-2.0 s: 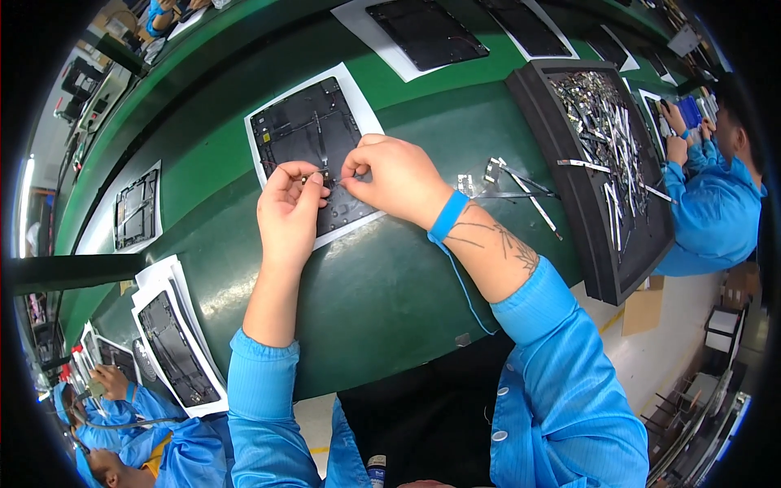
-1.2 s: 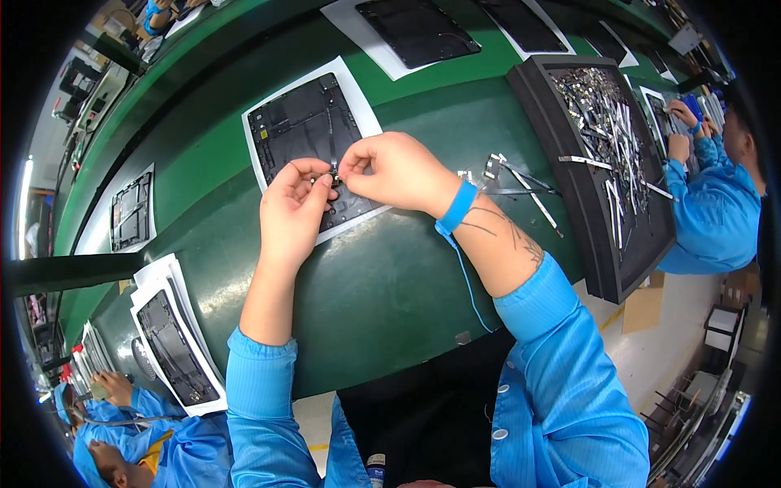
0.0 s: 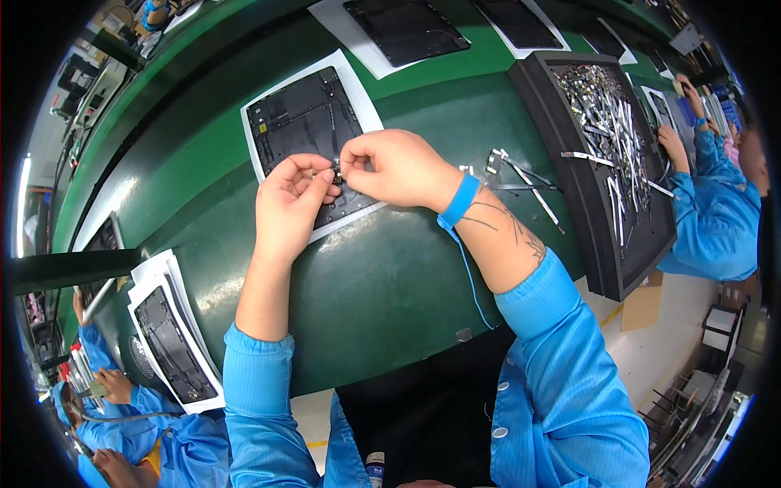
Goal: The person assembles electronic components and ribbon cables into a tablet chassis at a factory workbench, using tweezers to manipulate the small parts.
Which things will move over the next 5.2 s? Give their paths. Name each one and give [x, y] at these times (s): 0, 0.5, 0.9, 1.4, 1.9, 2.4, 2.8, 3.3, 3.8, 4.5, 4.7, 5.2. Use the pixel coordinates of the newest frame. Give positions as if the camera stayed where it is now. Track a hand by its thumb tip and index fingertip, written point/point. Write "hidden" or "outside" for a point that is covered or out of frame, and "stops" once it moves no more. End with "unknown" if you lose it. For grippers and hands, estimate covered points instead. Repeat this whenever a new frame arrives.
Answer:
black tablet chassis: [306, 137] [306, 137] [306, 137] [306, 137] [306, 137] [306, 137] [306, 137] [306, 137] [304, 148] [304, 146] [302, 152] [283, 149]
white protective sheet: [312, 144] [312, 144] [312, 144] [312, 144] [312, 144] [312, 144] [312, 144] [312, 144] [312, 144] [309, 151] [311, 156] [291, 171]
ribbon cable with small circuit board: [334, 146] [333, 146] [336, 146] [335, 144] [337, 146] [336, 147] [334, 135] [317, 167] [319, 163] [322, 163] [327, 165] [307, 160]
left hand: [328, 171]/[327, 164] [328, 174]/[324, 167] [330, 175]/[327, 168] [328, 175]/[326, 169] [336, 177]/[336, 176] [333, 179]/[333, 180] [337, 177]/[337, 175] [301, 160]/[308, 158] [265, 159]/[258, 149] [251, 157]/[239, 138] [254, 157]/[244, 143] [238, 168]/[230, 145]
right hand: [351, 176]/[351, 172] [350, 176]/[352, 173] [351, 178]/[352, 176] [349, 176]/[352, 174] [352, 180]/[352, 177] [353, 182]/[350, 176] [347, 178]/[345, 168] [346, 201]/[351, 195] [337, 203]/[348, 195] [334, 208]/[343, 198] [334, 212]/[345, 201] [333, 196]/[315, 153]

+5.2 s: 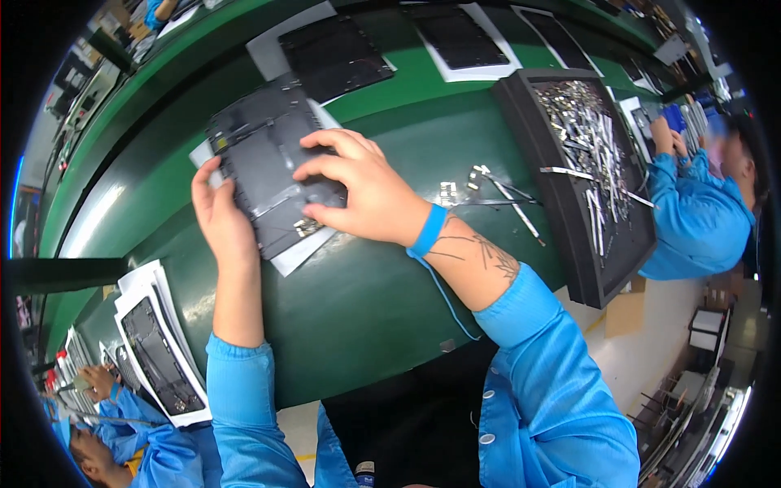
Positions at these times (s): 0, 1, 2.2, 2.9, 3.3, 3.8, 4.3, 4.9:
black tablet chassis: [271, 165] [167, 172] [184, 159] stops
black tablet chassis: [334, 56] [334, 56] [334, 56] [334, 56] [334, 56] [335, 65] [344, 99] [325, 105]
white protective sheet: [278, 187] [196, 155] [202, 149] stops
white protective sheet: [301, 56] [301, 56] [301, 56] [301, 56] [284, 59] [265, 65] [308, 186] [357, 217]
ribbon cable with small circuit board: [294, 177] [165, 182] [155, 191] stops
ribbon cable with small circuit board: [473, 203] [384, 160] [286, 172] [347, 175] [338, 133] [346, 126] [375, 106] [411, 85]
left hand: [226, 182]/[218, 159] [188, 190]/[168, 195] [244, 173]/[242, 166] [297, 191]/[296, 185] [255, 135]/[266, 113] [263, 133]/[264, 128] [314, 288]/[316, 284] [321, 176]/[316, 165]
right hand: [318, 212]/[301, 170] [386, 159]/[394, 149] [342, 175]/[319, 159] [317, 165]/[318, 169] [312, 162]/[318, 172] [315, 156]/[320, 163] unknown

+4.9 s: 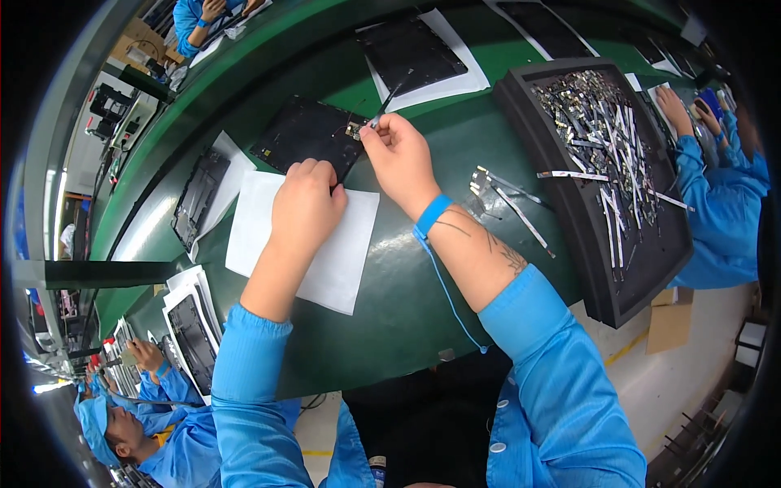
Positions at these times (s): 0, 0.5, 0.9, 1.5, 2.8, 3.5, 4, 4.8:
black tablet chassis: [309, 138] [250, 200] [299, 249] [284, 240] [299, 189] [307, 186] stops
white protective sheet: [305, 242] [305, 242] [305, 242] [279, 247] [306, 208] [312, 201] stops
ribbon cable with small circuit board: [382, 107] [398, 108] [340, 151] [326, 161] [384, 131] [344, 146] [329, 175] [316, 187]
left hand: [335, 192]/[329, 183] [274, 259]/[272, 264] [339, 300]/[344, 297] [332, 290]/[329, 274] [295, 255]/[312, 227] [293, 212]/[287, 200] [318, 215]/[308, 196] [322, 210]/[323, 204]
right hand: [361, 130]/[369, 137] [381, 113]/[380, 121] [336, 184]/[346, 184] [330, 202]/[340, 192] [377, 145]/[386, 150] [344, 172]/[342, 168] [337, 194]/[343, 187] [353, 204]/[357, 197]

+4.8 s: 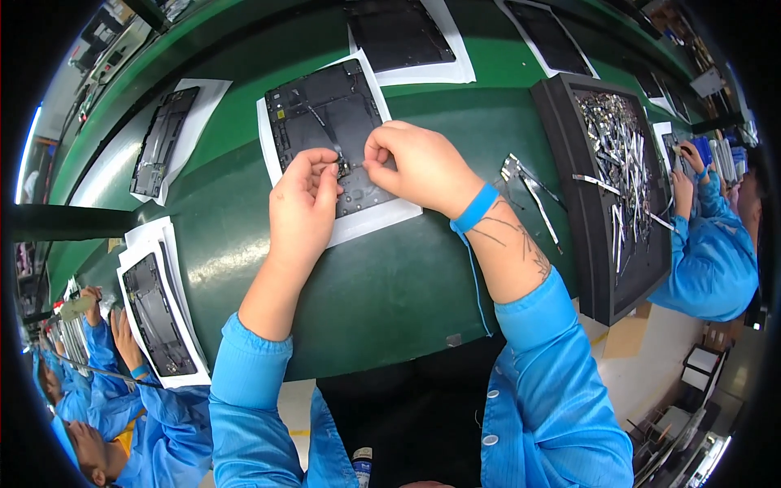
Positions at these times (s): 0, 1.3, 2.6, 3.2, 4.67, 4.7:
ribbon cable with small circuit board: [331, 139] [349, 143] [360, 149] [357, 150] [351, 159] [350, 150]
left hand: [333, 166]/[334, 160] [342, 175]/[344, 163] [349, 182]/[349, 176] [353, 192]/[352, 186] [288, 158]/[283, 129] [287, 160]/[283, 130]
right hand: [372, 165]/[377, 158] [367, 174]/[367, 169] [375, 183]/[373, 180] [373, 189]/[372, 183] [359, 198]/[365, 190] [360, 199]/[365, 191]

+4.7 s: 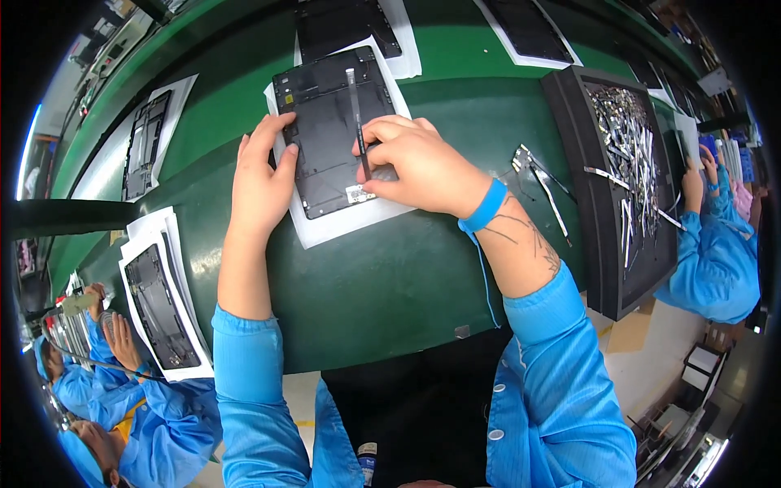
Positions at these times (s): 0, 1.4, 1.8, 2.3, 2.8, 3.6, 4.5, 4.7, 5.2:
black tablet chassis: [337, 132] [333, 129] [325, 122] [169, 101] [194, 89] [183, 112] stops
black tablet chassis: [345, 23] [345, 23] [345, 23] [345, 23] [345, 23] [323, 108] [332, 116] stops
white protective sheet: [340, 146] [338, 149] [333, 145] [186, 131] [207, 109] [183, 126] stops
white protective sheet: [361, 33] [361, 33] [361, 33] [361, 33] [361, 33] [340, 125] stops
ribbon cable with small circuit board: [360, 137] [354, 142] [335, 134] [177, 115] [178, 117] stops
ribbon cable with small circuit board: [545, 172] [545, 172] [545, 172] [545, 172] [545, 172] hidden [494, 97] [410, 112] [352, 114]
left hand: [293, 148]/[290, 118] [287, 141]/[279, 112] [266, 140]/[256, 115] [135, 119]/[134, 109] [239, 71]/[229, 69] [253, 143]/[253, 137] [327, 164]/[332, 153] [351, 160]/[355, 152] [351, 155]/[353, 138]
right hand: [369, 187]/[374, 179] [367, 189]/[352, 105] [383, 119]/[380, 88] [372, 111]/[368, 96] [377, 115]/[371, 105] [502, 118]/[498, 104] [493, 90]/[490, 78] [427, 109]/[421, 107] [375, 144]/[367, 133]

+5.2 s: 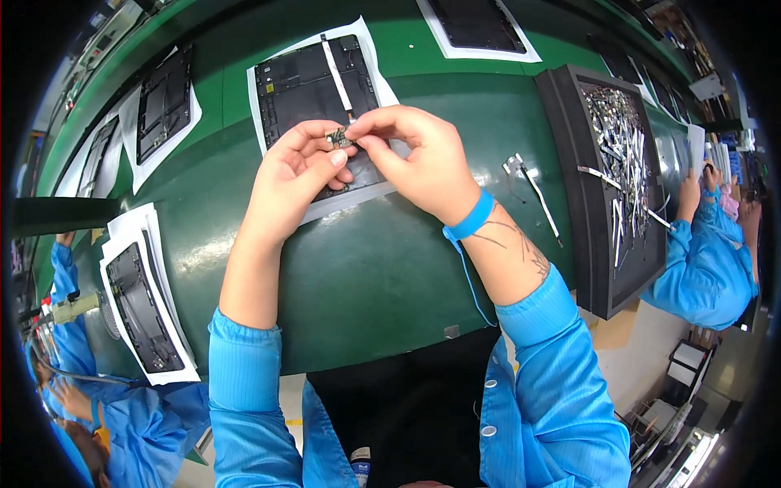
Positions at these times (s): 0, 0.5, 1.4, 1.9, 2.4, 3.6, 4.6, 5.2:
ribbon cable with small circuit board: [343, 104] [318, 101] [347, 109] stops
left hand: [339, 148]/[342, 130] [319, 132]/[317, 132] [332, 142]/[332, 133] [335, 145]/[337, 136] [339, 149]/[342, 139] [339, 148]/[341, 136] [339, 151]/[342, 143] [322, 134]/[333, 133]
right hand: [364, 137]/[357, 125] [369, 139]/[372, 125] [360, 147]/[358, 142] [364, 154]/[363, 151] [363, 159]/[368, 160] [361, 156]/[359, 154] [359, 161]/[361, 155] [352, 161]/[357, 151]

